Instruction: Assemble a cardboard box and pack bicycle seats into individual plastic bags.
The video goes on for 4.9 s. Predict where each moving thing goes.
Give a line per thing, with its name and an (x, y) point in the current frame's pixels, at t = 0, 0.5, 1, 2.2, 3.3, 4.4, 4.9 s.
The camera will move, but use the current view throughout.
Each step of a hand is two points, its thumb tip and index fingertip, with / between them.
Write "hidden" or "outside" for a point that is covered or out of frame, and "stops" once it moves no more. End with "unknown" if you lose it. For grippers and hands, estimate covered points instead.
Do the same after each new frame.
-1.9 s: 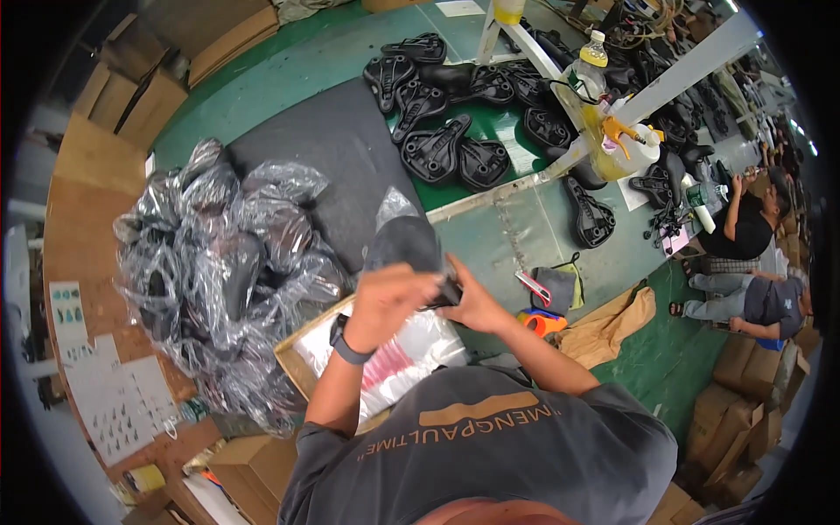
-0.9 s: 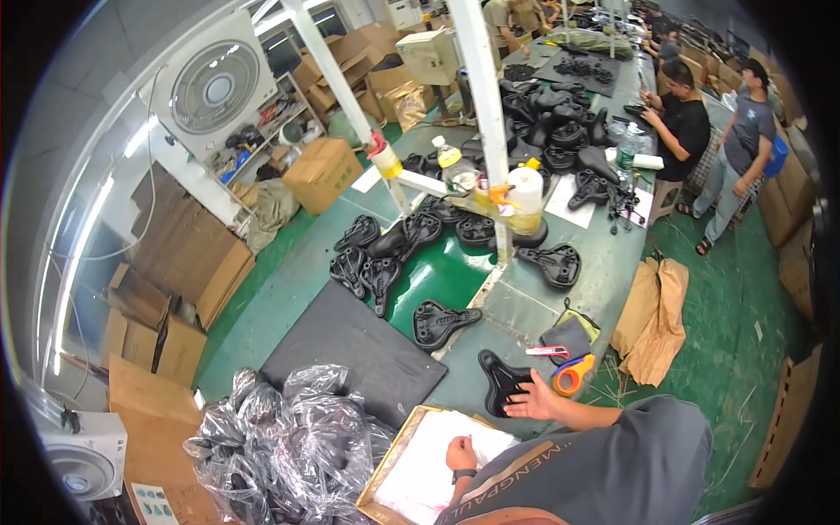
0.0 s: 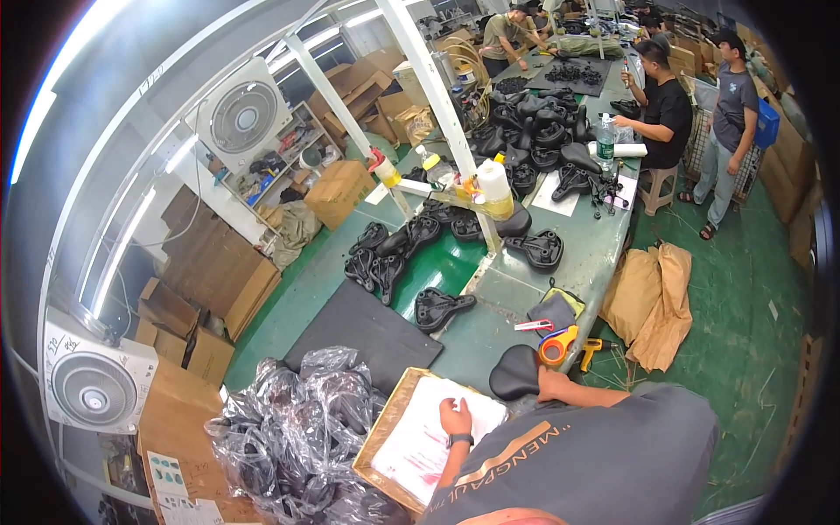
black bicycle seat: (516, 373) (528, 387) (443, 398) (377, 320) hidden hidden hidden
black bicycle seat: (440, 308) (440, 308) (440, 308) (440, 308) (492, 347) (523, 361) (481, 365)
clear plastic bag: hidden hidden (418, 450) (399, 346) hidden hidden hidden
clear plastic bag: hidden hidden hidden hidden hidden (429, 450) (488, 429)
left hand: (464, 400)/(454, 398) (455, 414)/(451, 413) (453, 423)/(457, 423) (404, 397)/(402, 389) (432, 440)/(432, 438) (460, 462)/(461, 462) (473, 424)/(475, 419)
right hand: (539, 401)/(546, 368) (534, 385)/(534, 393) (472, 414)/(463, 411) (429, 384)/(427, 360) (492, 362)/(503, 354) (521, 383)/(534, 379) (504, 391)/(488, 396)

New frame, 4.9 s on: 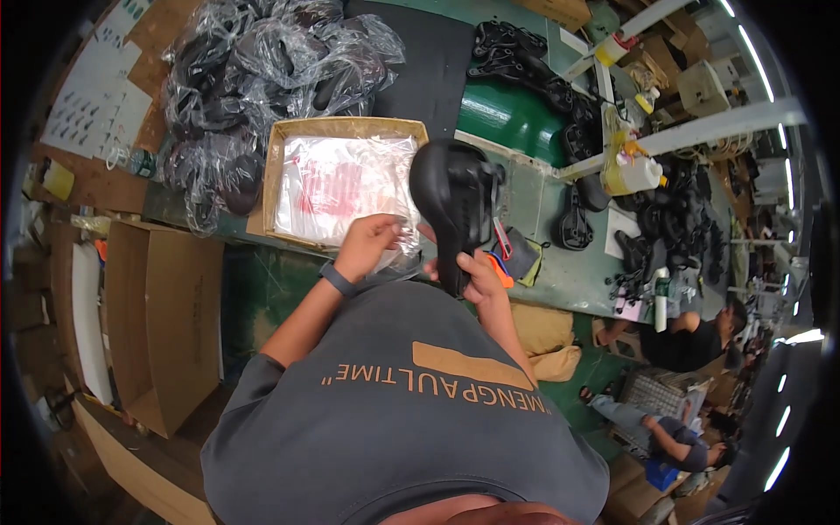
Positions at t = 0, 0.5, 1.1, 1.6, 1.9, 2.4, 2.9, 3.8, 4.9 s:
black bicycle seat: (454, 199) (465, 202) (350, 140) (178, 117) hidden hidden hidden hidden hidden
black bicycle seat: (572, 222) (572, 222) (572, 222) (572, 222) (572, 222) (537, 198) (472, 145) (459, 118) (459, 118)
black bicycle seat: (593, 190) (593, 190) (593, 190) (593, 190) (593, 190) (593, 190) (592, 190) (516, 177) (496, 168)
black bicycle seat: (631, 251) (631, 251) (631, 251) (631, 251) (631, 251) (631, 251) (631, 251) (631, 249) (558, 211)
black bicycle seat: hidden hidden hidden hidden hidden (650, 174) (650, 174) (650, 174) (642, 220)
clear plastic bag: (398, 245) (389, 263) (340, 132) (179, 116) hidden hidden hidden hidden hidden
left hand: (397, 226)/(403, 225) (333, 224)/(340, 220) (312, 190)/(307, 175) (197, 124)/(193, 132) (288, 110)/(280, 97) (496, 210)/(509, 184) (461, 173)/(477, 144) (506, 171)/(511, 147) (475, 184)/(481, 148)
right hand: (458, 251)/(438, 230) (462, 268)/(449, 249) (336, 219)/(352, 174) (453, 230)/(470, 214) (568, 246)/(580, 266) (549, 217)/(562, 224) (594, 195)/(599, 208) (619, 230)/(622, 240) (605, 231)/(613, 244)

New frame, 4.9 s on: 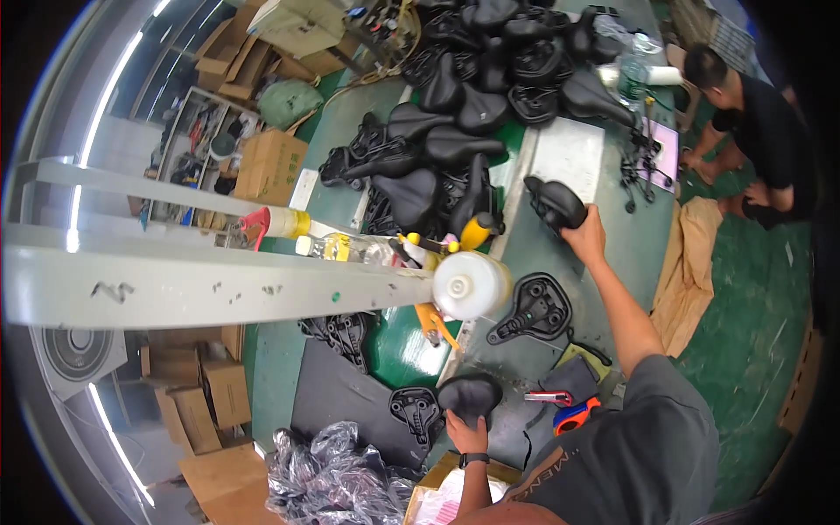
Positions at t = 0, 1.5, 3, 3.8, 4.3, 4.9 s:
black bicycle seat: (470, 398) (464, 418) (464, 418) (464, 418) (464, 418) (479, 380)
black bicycle seat: (556, 203) outside outside outside outside hidden
clear plastic bag: hidden (463, 500) outside outside outside hidden
left hand: (484, 419)/(447, 410) (484, 488)/(482, 484) outside outside outside (442, 497)/(441, 495)
right hand: (566, 227)/(585, 209) (562, 484)/(566, 477) outside outside (409, 520)/(409, 509) (484, 418)/(511, 384)

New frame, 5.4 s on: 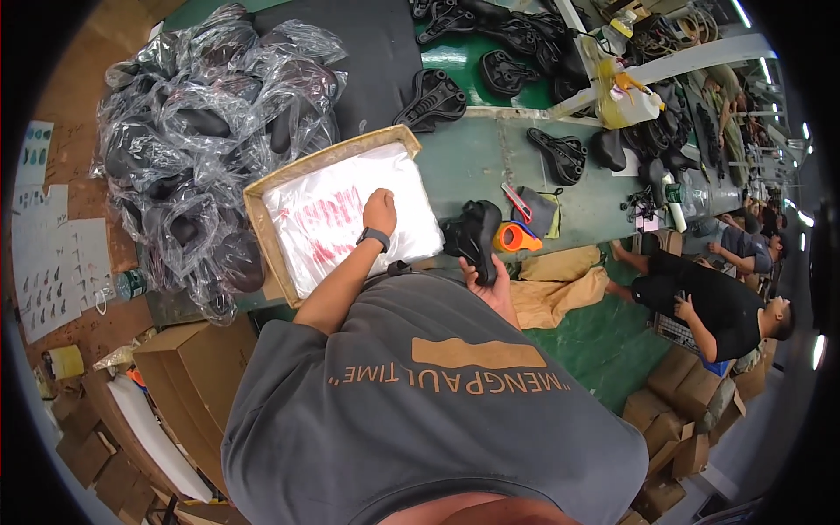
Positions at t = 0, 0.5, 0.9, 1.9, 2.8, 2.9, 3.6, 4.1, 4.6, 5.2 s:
black bicycle seat: (432, 98) (432, 98) (432, 98) (452, 102) (458, 186) (406, 183) (392, 217) (390, 190) (136, 150) hidden
black bicycle seat: (474, 235) (428, 186) (373, 200) hidden hidden hidden hidden hidden hidden hidden
black bicycle seat: (560, 155) (560, 155) (560, 155) (560, 155) (560, 155) (560, 155) (560, 155) (560, 155) (560, 155) (530, 155)
clear plastic bag: hidden hidden hidden (350, 203) (356, 206) (349, 228) (343, 272) (402, 184) (136, 152) hidden
left hand: (390, 193)/(390, 195) (355, 199)/(360, 201) (327, 265)/(336, 258) (410, 193)/(401, 192) (379, 213)/(381, 213) (375, 224)/(380, 220) (289, 264)/(296, 255) (385, 284)/(378, 263) (174, 124)/(172, 122) (414, 205)/(407, 200)
right hand: (491, 251)/(470, 254) (435, 243)/(437, 215) (409, 242)/(403, 210) (430, 117)/(444, 125) (456, 239)/(455, 219) (425, 242)/(420, 215) (417, 286)/(400, 256) (396, 260)/(406, 207) (493, 188)/(503, 169) (523, 134)/(539, 139)

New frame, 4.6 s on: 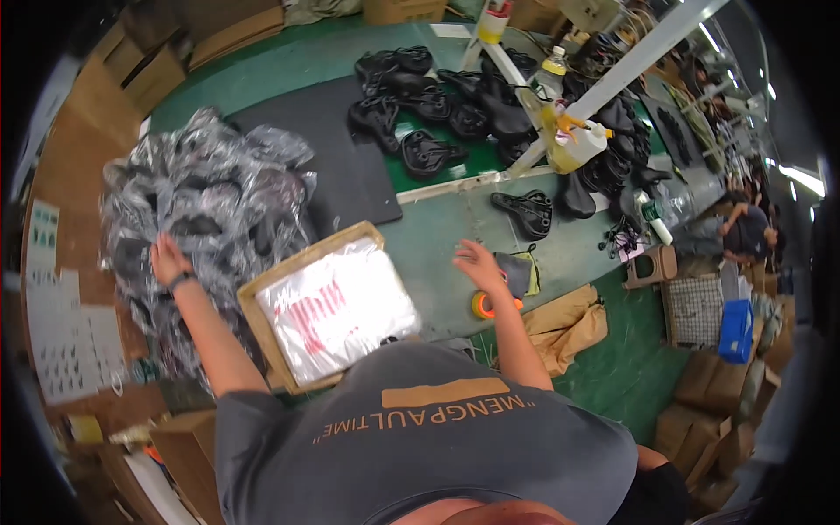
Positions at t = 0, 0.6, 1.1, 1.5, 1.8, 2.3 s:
black bicycle seat: (526, 213) (492, 218) (434, 266) (438, 267) (414, 287) (346, 289)
clear plastic bag: (335, 308) (335, 308) (335, 308) (333, 317) (328, 324) (320, 346)
left hand: (166, 237)/(163, 234) (387, 291)/(380, 287) (369, 291)/(365, 290) (343, 312)/(336, 308) (334, 335)/(324, 334) (271, 376)/(279, 367)
right hand: (455, 262)/(462, 241) (480, 199)/(498, 199) (476, 269)/(451, 280) (453, 297)/(470, 262) (437, 327)/(415, 306) (385, 326)/(366, 323)

